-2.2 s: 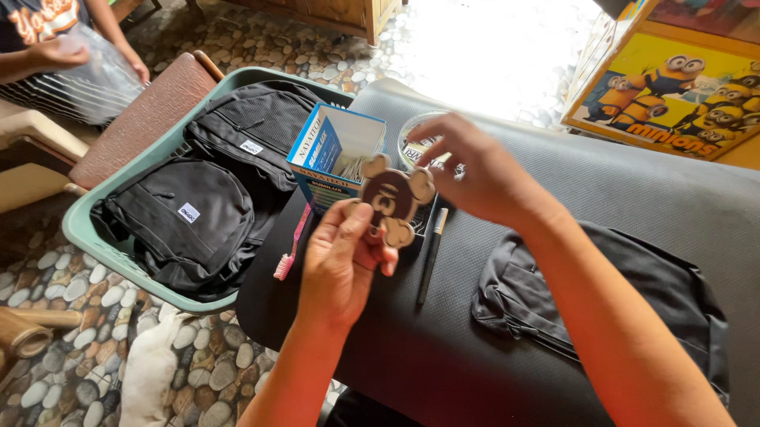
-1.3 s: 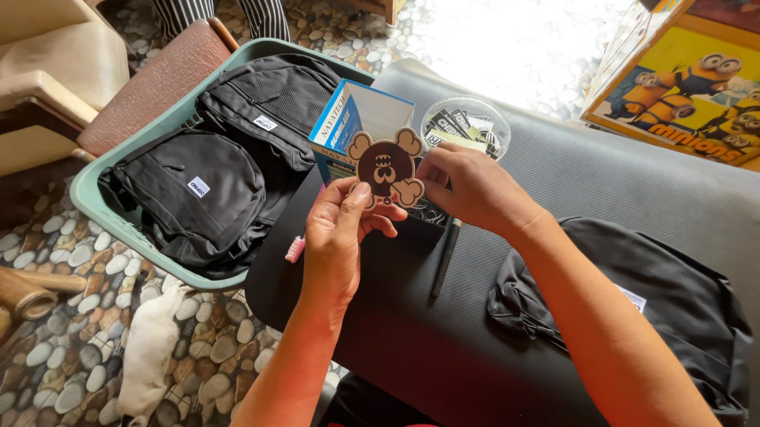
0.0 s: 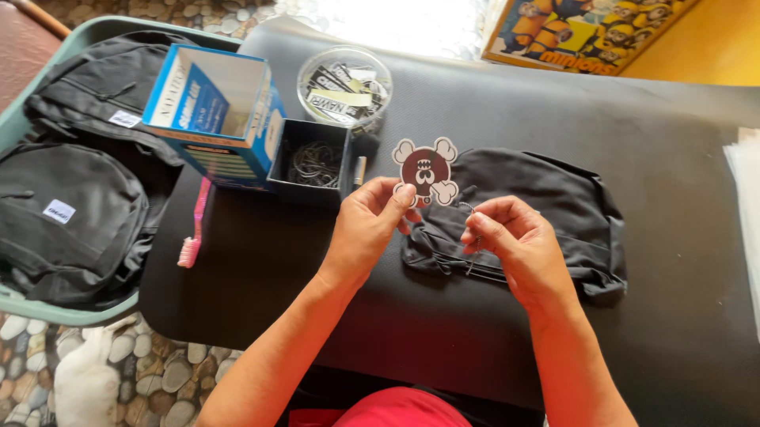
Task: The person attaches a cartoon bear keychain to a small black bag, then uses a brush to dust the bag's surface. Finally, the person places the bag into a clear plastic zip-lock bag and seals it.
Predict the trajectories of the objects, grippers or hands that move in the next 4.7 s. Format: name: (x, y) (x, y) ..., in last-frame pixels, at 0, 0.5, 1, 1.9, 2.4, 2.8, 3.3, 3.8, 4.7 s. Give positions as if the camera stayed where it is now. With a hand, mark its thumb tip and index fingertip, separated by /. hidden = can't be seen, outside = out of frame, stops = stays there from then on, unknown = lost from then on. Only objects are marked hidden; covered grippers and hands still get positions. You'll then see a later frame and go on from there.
brown and white cartoon keychain tag: (425, 172) (461, 214) (467, 212) (466, 216) (465, 216) (464, 216) (471, 212) (464, 212) (458, 225)
small metal ball chain: (471, 237) (487, 248) (480, 250) (472, 248) (472, 248) (466, 246) (466, 241) (469, 238) (459, 252)
left hand: (413, 187)/(416, 189) (448, 224)/(447, 205) (451, 222)/(450, 208) (453, 213)/(443, 226) (454, 213)/(442, 229) (453, 214)/(442, 229) (465, 212)/(456, 225) (466, 240)/(467, 229) (440, 261)/(445, 259)
right hand: (476, 218)/(475, 212) (491, 254)/(492, 248) (478, 247)/(482, 246) (474, 249)/(475, 248) (475, 249)/(476, 248) (468, 249)/(469, 249) (466, 243)/(467, 240) (475, 236)/(475, 236) (464, 253)/(467, 254)

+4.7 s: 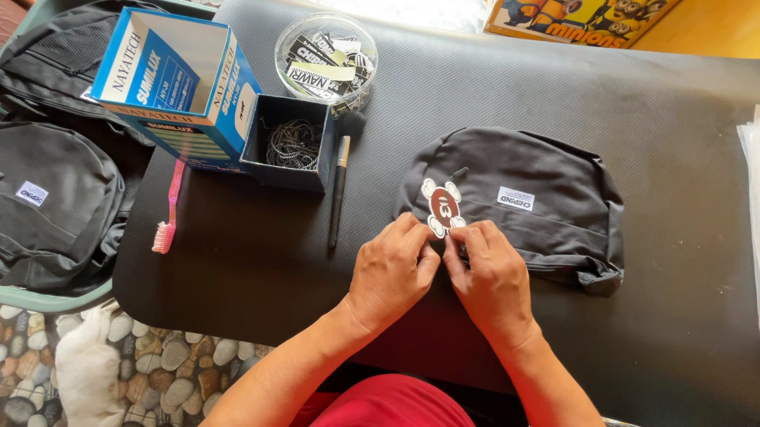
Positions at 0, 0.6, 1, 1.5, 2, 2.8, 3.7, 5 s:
small metal ball chain: (445, 236) (434, 234) (427, 239) (427, 239) (428, 245) (422, 240) (416, 230) (410, 235)
left hand: (425, 246)/(429, 244) (428, 241)/(432, 232) (413, 233)/(387, 216) (408, 239)/(393, 220) (403, 242)/(404, 232) (414, 250)/(410, 239) (406, 234)/(403, 242) (401, 230)/(401, 238)
right hand: (451, 237)/(454, 239) (440, 238)/(441, 228) (432, 240)/(433, 235) (430, 239)/(432, 234) (432, 254)/(433, 246) (427, 238)/(432, 237) (430, 234)/(426, 225) (416, 241)/(415, 237)

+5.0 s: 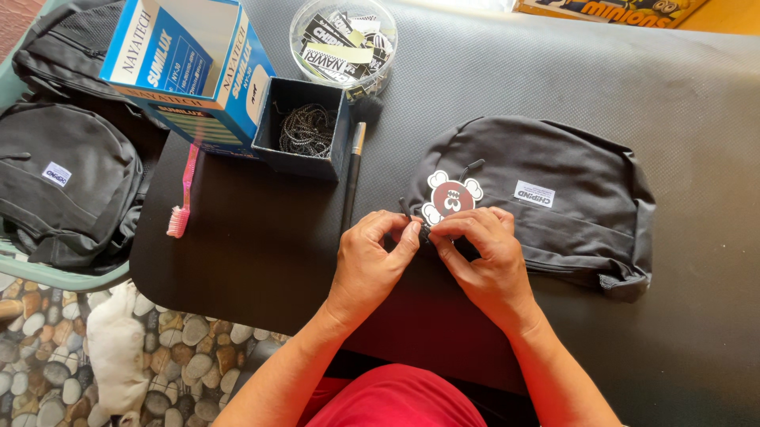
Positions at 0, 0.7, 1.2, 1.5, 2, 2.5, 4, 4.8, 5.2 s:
left hand: (417, 223)/(416, 232) (417, 226)/(418, 226) (415, 227)/(418, 224) (417, 228)/(420, 222) (419, 235)/(423, 228) (421, 248)/(424, 243) (419, 227)/(412, 226) stops

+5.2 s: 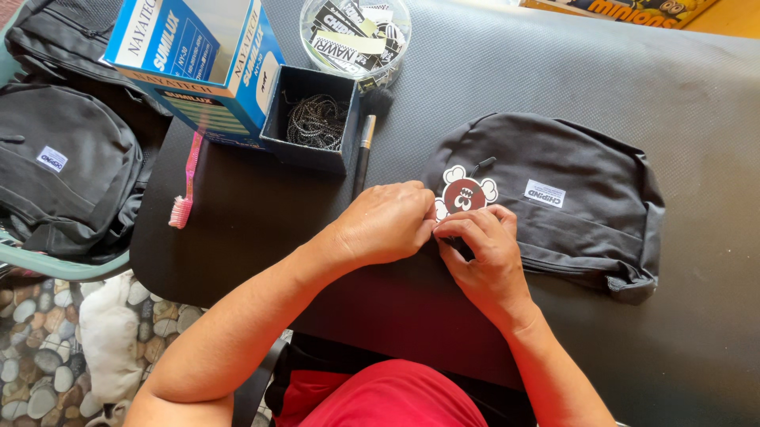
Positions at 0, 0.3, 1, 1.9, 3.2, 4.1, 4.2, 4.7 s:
brown and white cartoon keychain tag: (464, 197) (464, 195) (464, 196) (465, 196) (457, 205) (453, 210) stops
small metal ball chain: (435, 228) (436, 225) (433, 229) (436, 229) (446, 228) (448, 219) (450, 215) (449, 212)
left hand: (431, 223)/(417, 227) (432, 220)/(419, 222) (428, 224)/(418, 220) (431, 223)/(419, 226) (435, 222)/(431, 220) (438, 212)/(438, 195) (442, 214)/(440, 197) (448, 218)/(445, 205)
right hand: (439, 234)/(437, 233) (439, 231)/(438, 230) (440, 234)/(440, 236) (439, 235)/(439, 233) (469, 231)/(447, 224) (457, 219)/(452, 195) stops

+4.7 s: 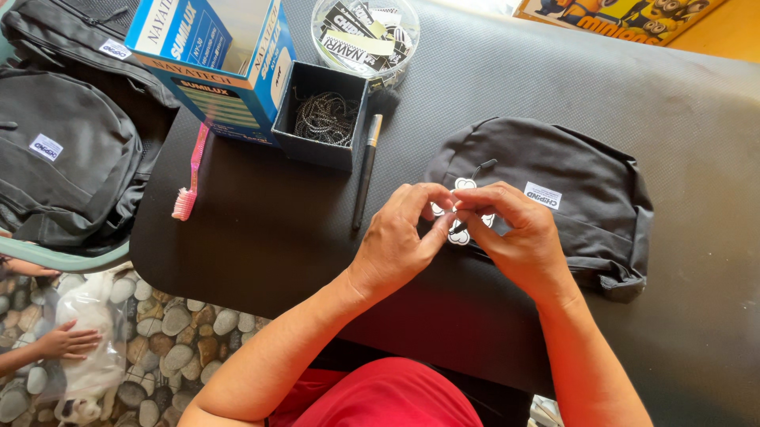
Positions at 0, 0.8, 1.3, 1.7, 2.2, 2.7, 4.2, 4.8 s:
left hand: (454, 216)/(452, 203) (452, 217)/(451, 214) (454, 214)/(456, 207) (452, 212)/(455, 205) (450, 216)/(453, 210) (454, 219)/(455, 214) (444, 216)/(446, 218) (446, 222)/(455, 218)
right hand: (460, 213)/(454, 197) (463, 220)/(467, 191) (459, 215)/(459, 199) (467, 213)/(461, 212) (458, 210)/(453, 210) (457, 210)/(457, 189) (455, 209)/(440, 192) (448, 213)/(432, 193)

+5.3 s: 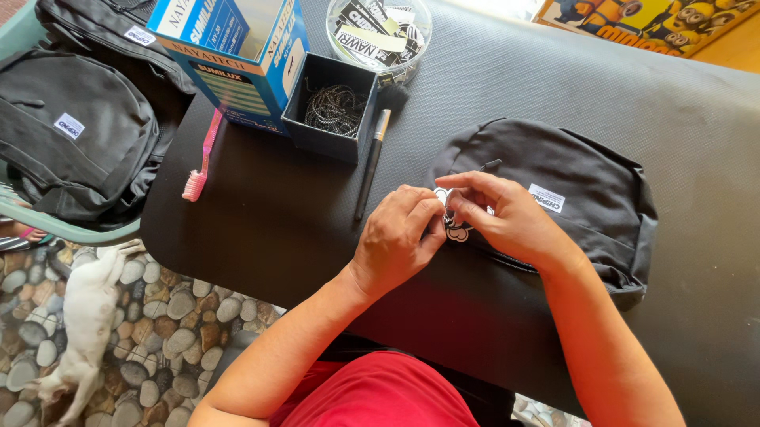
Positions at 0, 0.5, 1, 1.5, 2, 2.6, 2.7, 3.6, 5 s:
left hand: (440, 210)/(440, 212) (438, 212)/(434, 217) (435, 214)/(433, 212) (439, 212)/(431, 216) (435, 227)/(428, 230) (435, 222)/(439, 226) (435, 218)/(439, 223) (431, 218)/(432, 218) (431, 218)/(419, 207)
right hand: (456, 206)/(440, 185) (455, 204)/(440, 189) (456, 220)/(456, 211) (453, 212)/(463, 207) (448, 215)/(461, 216) (440, 224)/(441, 219) (442, 226)/(444, 221) (444, 221)/(440, 217) (440, 221)/(440, 213)

